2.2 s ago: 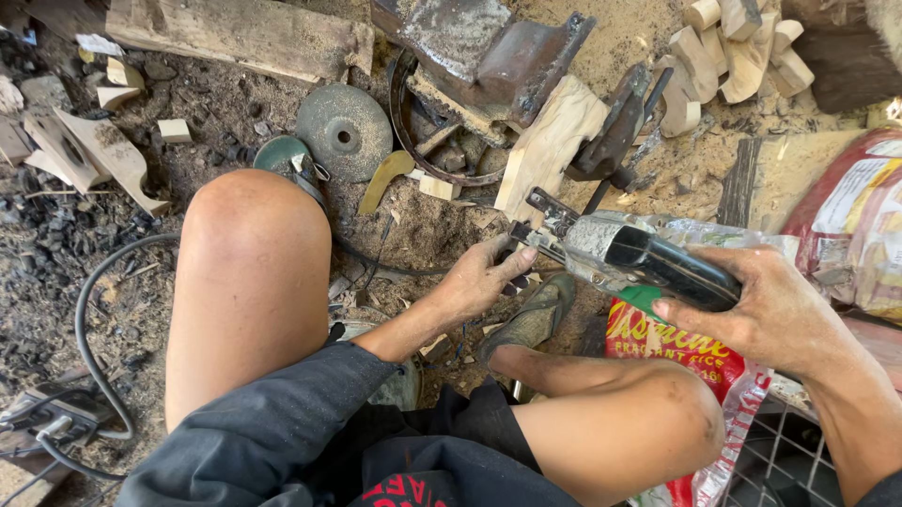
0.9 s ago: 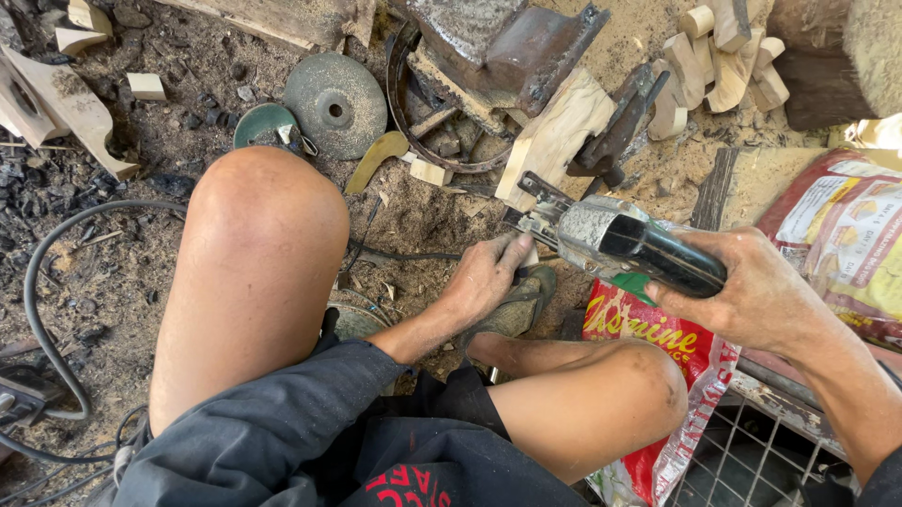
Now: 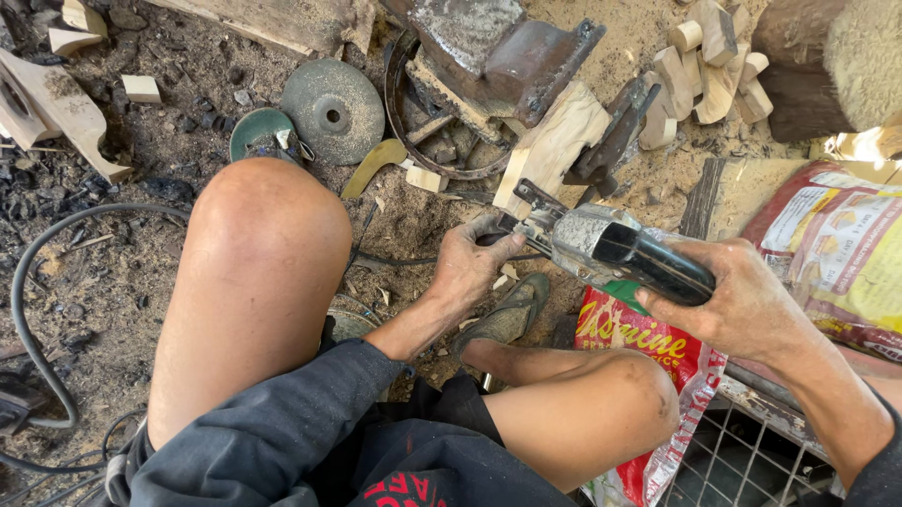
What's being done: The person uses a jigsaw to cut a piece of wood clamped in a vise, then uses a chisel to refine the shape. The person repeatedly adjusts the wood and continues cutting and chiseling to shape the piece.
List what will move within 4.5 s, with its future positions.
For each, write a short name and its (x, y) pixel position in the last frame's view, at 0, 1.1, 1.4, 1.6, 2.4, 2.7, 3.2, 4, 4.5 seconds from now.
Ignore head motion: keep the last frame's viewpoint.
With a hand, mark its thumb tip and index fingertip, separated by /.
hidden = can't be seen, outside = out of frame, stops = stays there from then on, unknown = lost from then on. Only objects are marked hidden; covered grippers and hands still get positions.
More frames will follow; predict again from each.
left hand: (524, 240)/(508, 219) (519, 237)/(520, 237) stops

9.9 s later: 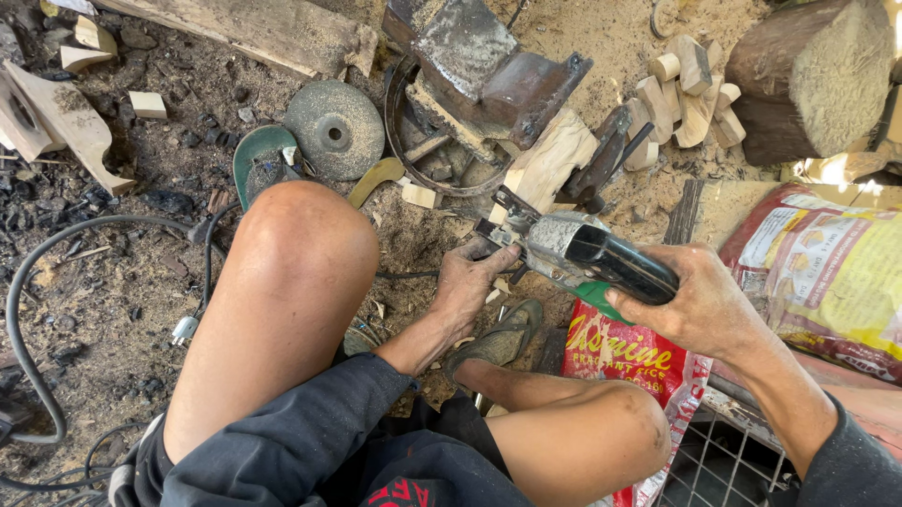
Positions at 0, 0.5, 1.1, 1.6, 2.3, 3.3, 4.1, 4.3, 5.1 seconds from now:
green and black jigsaw: (585, 258) (585, 257) (586, 256) (583, 250) (533, 324) (497, 410) (556, 400) (570, 387) (565, 344)
left hand: (515, 255)/(513, 250) (515, 251)/(515, 248) (513, 250)/(513, 247) (512, 241)/(514, 239) (478, 381)/(472, 377) (507, 256)/(489, 241) (526, 168)/(497, 160) (531, 161)/(510, 168) (527, 237)/(510, 213)
right hand: (613, 300)/(623, 285) (614, 301)/(619, 278) (616, 295)/(616, 264) (614, 290)/(618, 268) (534, 374)/(554, 349) (475, 420)/(472, 402) (559, 417)/(557, 402) (575, 421)/(580, 403) (589, 358)/(594, 341)

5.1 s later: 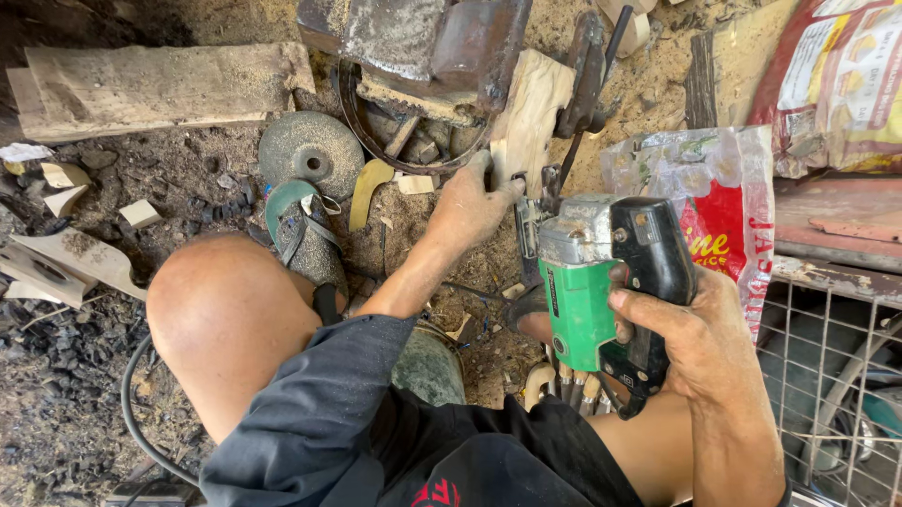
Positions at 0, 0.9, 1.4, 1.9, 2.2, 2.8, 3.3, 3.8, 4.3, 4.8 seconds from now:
green and black jigsaw: (595, 282) (587, 275) (586, 273) (586, 269) (588, 266) (585, 261) (582, 256) stops
left hand: (520, 183)/(495, 162) (520, 188)/(502, 168) (517, 187)/(505, 181) (516, 183)/(503, 182) (515, 180)/(504, 179) (516, 173)/(503, 181) (515, 171)/(503, 176) (515, 166)/(501, 172) (514, 163)/(498, 170) (514, 166)/(499, 177)
right hand: (618, 298)/(619, 276) (611, 285)/(609, 274) (605, 289)/(607, 281) (605, 283)/(607, 278) (605, 279)/(608, 272) (602, 272)/(606, 265) (602, 264)/(603, 261) (598, 260)/(601, 254) stops

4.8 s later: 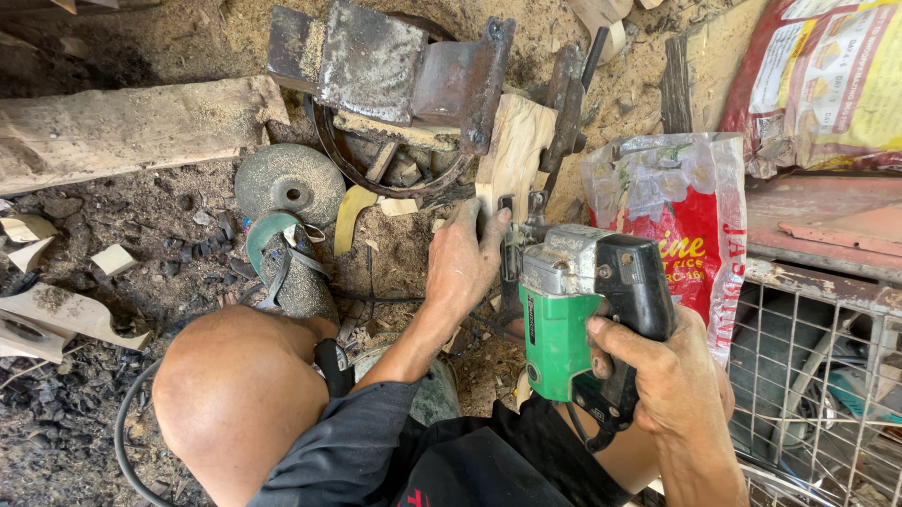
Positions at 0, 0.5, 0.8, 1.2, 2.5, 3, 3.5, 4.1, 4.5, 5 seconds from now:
right hand: (594, 323)/(595, 315) (596, 321)/(600, 312) (594, 323)/(598, 312) (593, 320)/(597, 313) (593, 319)/(599, 309) (595, 317)/(599, 306) (596, 312)/(595, 303) stops

